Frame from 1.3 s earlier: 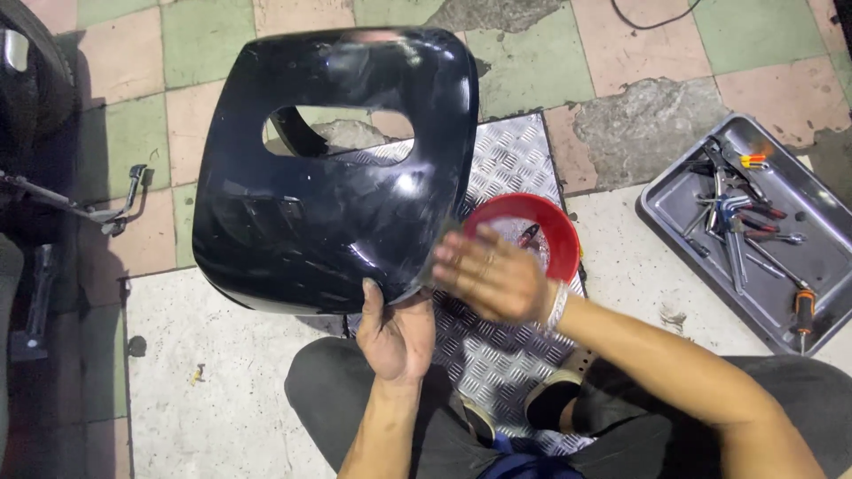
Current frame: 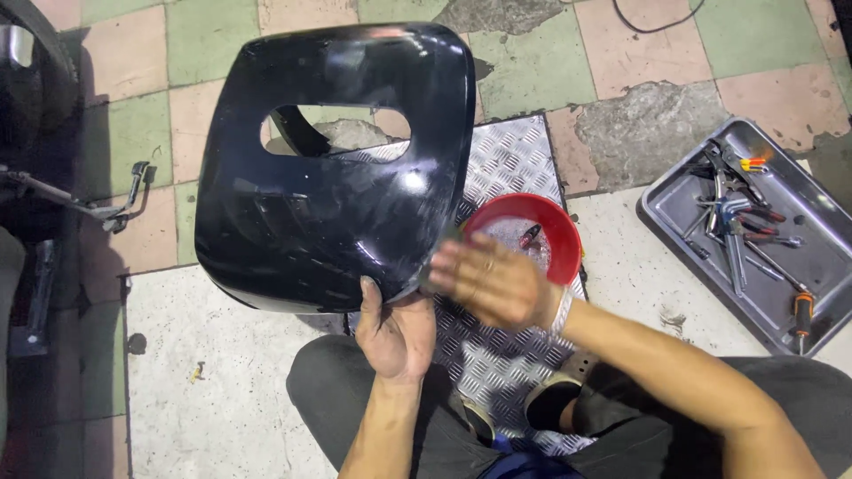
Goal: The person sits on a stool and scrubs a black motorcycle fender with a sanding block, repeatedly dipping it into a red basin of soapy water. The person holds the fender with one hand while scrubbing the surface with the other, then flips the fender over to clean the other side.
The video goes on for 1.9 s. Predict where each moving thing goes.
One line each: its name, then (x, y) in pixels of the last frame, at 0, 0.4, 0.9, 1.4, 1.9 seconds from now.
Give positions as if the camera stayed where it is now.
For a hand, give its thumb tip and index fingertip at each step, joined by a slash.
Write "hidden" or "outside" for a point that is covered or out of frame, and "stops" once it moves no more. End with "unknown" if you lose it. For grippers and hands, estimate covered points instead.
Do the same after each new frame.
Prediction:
black motorcycle fender: (335, 173) (340, 175) (341, 173) (368, 170) (377, 172)
dark sanding block: (438, 259) (461, 227) (479, 194) hidden hidden
left hand: (366, 279)/(376, 245) (370, 279)/(378, 247) (375, 278)/(383, 242) (404, 277)/(410, 244) (410, 278)/(426, 246)
right hand: (455, 292)/(436, 269) (458, 266)/(442, 239) (487, 231)/(466, 205) (503, 272)/(504, 270) (509, 249)/(514, 248)

